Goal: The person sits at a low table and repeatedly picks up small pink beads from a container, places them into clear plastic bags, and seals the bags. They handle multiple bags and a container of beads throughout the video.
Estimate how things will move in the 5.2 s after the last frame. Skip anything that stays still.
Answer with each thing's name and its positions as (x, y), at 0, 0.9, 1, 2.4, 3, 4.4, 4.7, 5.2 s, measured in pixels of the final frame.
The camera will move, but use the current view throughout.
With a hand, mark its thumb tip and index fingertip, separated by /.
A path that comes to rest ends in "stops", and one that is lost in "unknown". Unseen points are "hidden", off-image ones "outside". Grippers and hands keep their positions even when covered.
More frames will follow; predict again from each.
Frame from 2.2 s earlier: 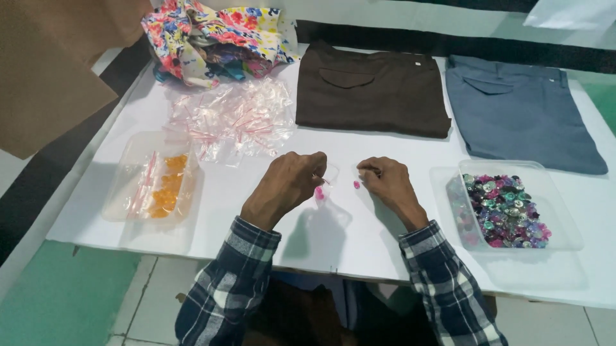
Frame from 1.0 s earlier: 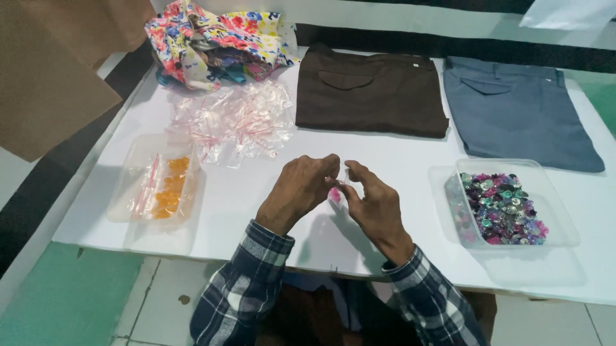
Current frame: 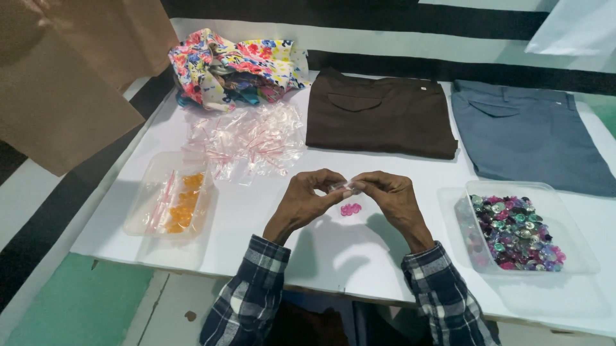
small clear zip bag with pink beads: (349, 200) (323, 189) (321, 187) (185, 184) hidden hidden hidden hidden
left hand: (351, 195)/(346, 182) (316, 174)/(318, 175) (311, 173)/(313, 175) (187, 186)/(192, 171) (191, 190)/(196, 171) (472, 232)/(478, 229) (475, 224)/(478, 225) (487, 212)/(505, 214)
right hand: (354, 184)/(351, 179) (338, 198)/(334, 186) (336, 197)/(333, 185) (193, 180)/(196, 178) (197, 188)/(191, 177) (511, 237)/(498, 229) (532, 229)/(515, 215) (497, 240)/(491, 237)

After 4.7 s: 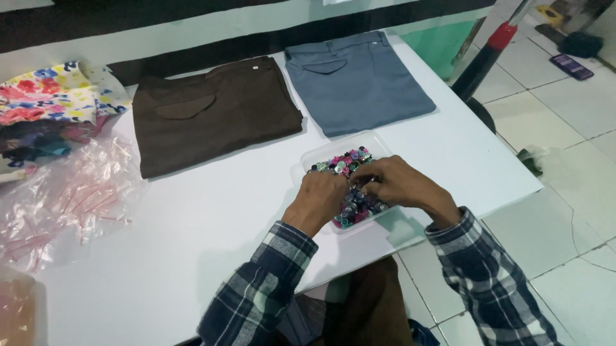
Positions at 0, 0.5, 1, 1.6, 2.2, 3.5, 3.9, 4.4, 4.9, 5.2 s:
bunch of pink beads: hidden hidden hidden (344, 173) hidden hidden (231, 213) stops
left hand: (331, 195)/(335, 195) (329, 186)/(344, 181) (329, 185)/(339, 179) (346, 184)/(350, 165) (235, 208)/(232, 198) (278, 204)/(281, 202) (328, 169)/(340, 168) (346, 162)/(350, 163) (333, 164)/(338, 157) (330, 166)/(336, 160)
right hand: (363, 189)/(350, 180) (347, 207)/(344, 205) (346, 212)/(345, 211) (350, 175)/(347, 173) (236, 202)/(229, 195) (317, 196)/(313, 193) (347, 174)/(343, 169) (369, 159)/(358, 151) (362, 177)/(352, 172) (359, 172)/(351, 161)

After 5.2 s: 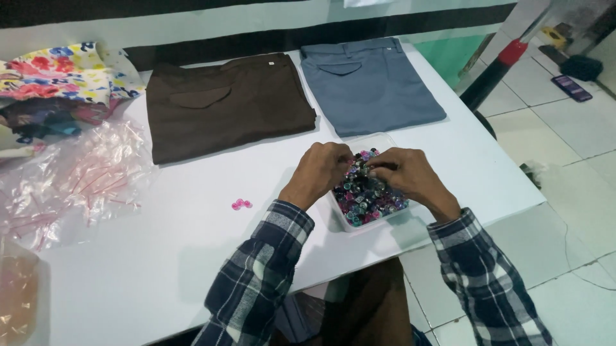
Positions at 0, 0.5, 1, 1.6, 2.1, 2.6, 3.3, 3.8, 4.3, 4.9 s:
left hand: (346, 165)/(352, 160) (355, 166)/(359, 158) (233, 220)/(231, 212) (234, 225)/(234, 213) (235, 226)/(233, 213) (235, 227)/(232, 213) (238, 225)/(228, 207) (339, 177)/(346, 172) (346, 165)/(348, 167) (340, 167)/(347, 172)
right hand: (373, 173)/(366, 162) (370, 164)/(368, 152) (249, 216)/(249, 205) (246, 227)/(248, 206) (247, 226)/(247, 206) (250, 226)/(250, 205) (250, 227)/(249, 207) (353, 159)/(348, 153) (365, 163)/(361, 153) (357, 197)/(349, 193)

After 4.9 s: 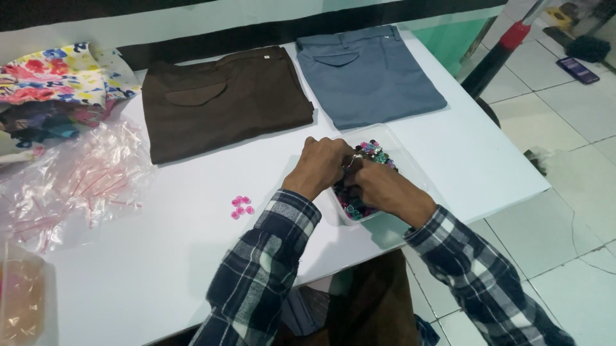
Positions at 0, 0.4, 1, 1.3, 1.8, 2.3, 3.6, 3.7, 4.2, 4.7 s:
small clear zip bag: hidden hidden hidden hidden hidden hidden (89, 218) (89, 219) (119, 211) (152, 207)
left hand: (338, 161)/(346, 166) (354, 170)/(362, 157) (245, 219)/(245, 210) (238, 221)/(238, 214) (174, 242)/(177, 232) (133, 222)/(132, 215) (80, 216)/(87, 214) (84, 212)/(84, 214) (121, 215)/(127, 206) (149, 215)/(154, 206)
right hand: (356, 192)/(348, 187) (362, 171)/(354, 166) (269, 221)/(266, 215) (248, 220)/(249, 211) (221, 242)/(219, 235) (131, 220)/(116, 205) (120, 187)/(126, 163) (110, 201)/(105, 186) (133, 216)/(121, 211) (170, 207)/(158, 201)

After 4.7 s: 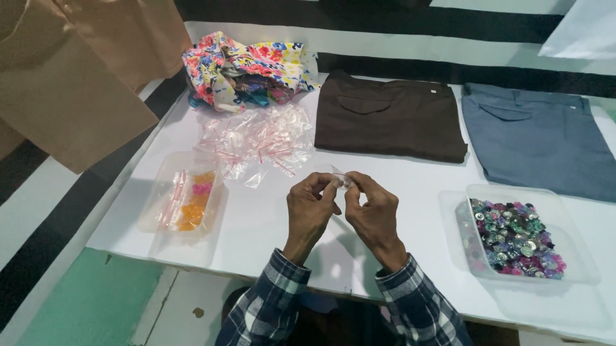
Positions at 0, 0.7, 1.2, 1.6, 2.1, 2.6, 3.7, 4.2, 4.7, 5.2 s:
small clear zip bag: (340, 178) (339, 182) (362, 176) (357, 169) (376, 193) (379, 208) (358, 204) (357, 199) (359, 194) (356, 198)
left hand: (338, 182)/(341, 177) (341, 187)/(327, 164) (350, 186)/(349, 186) (345, 182)/(346, 166) (365, 205)/(381, 186) (376, 217)/(375, 217) (357, 210)/(362, 202) (353, 198)/(357, 193) (349, 198)/(356, 189) (355, 199)/(359, 189)
right hand: (351, 183)/(345, 175) (356, 186)/(345, 173) (362, 185)/(369, 160) (370, 190)/(360, 184) (384, 203)/(373, 202) (389, 213)/(380, 212) (392, 215)/(391, 209) (393, 213)/(389, 206) (390, 217)/(384, 210) (367, 192)/(363, 176)

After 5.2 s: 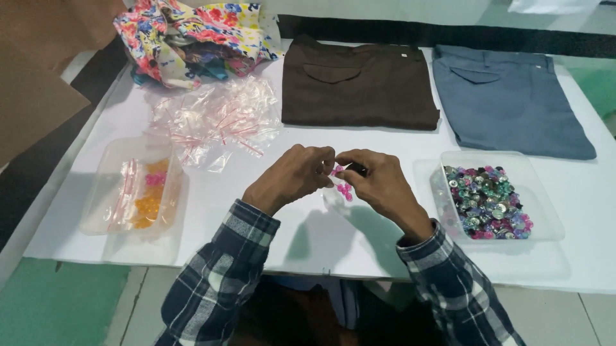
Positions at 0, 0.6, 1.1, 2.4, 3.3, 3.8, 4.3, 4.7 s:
small clear zip bag: (329, 181) (320, 182) (323, 184) (317, 184) (316, 185) (319, 180) (338, 176) (336, 176)
bunch of pink beads: (344, 187) (341, 182) (336, 191) (316, 190) (316, 192) (317, 188) (338, 187) (336, 186)
left hand: (327, 182)/(331, 171) (313, 182)/(318, 172) (319, 185)/(326, 173) (314, 183)/(318, 171) (313, 183)/(316, 172) (313, 182)/(313, 173) (332, 183)/(333, 164) (323, 173)/(325, 146)
right hand: (339, 173)/(334, 157) (344, 199)/(341, 191) (336, 174)/(330, 163) (328, 172)/(326, 160) (327, 175)/(322, 162) (332, 173)/(329, 157) (349, 161)/(345, 156) (341, 166)/(340, 160)

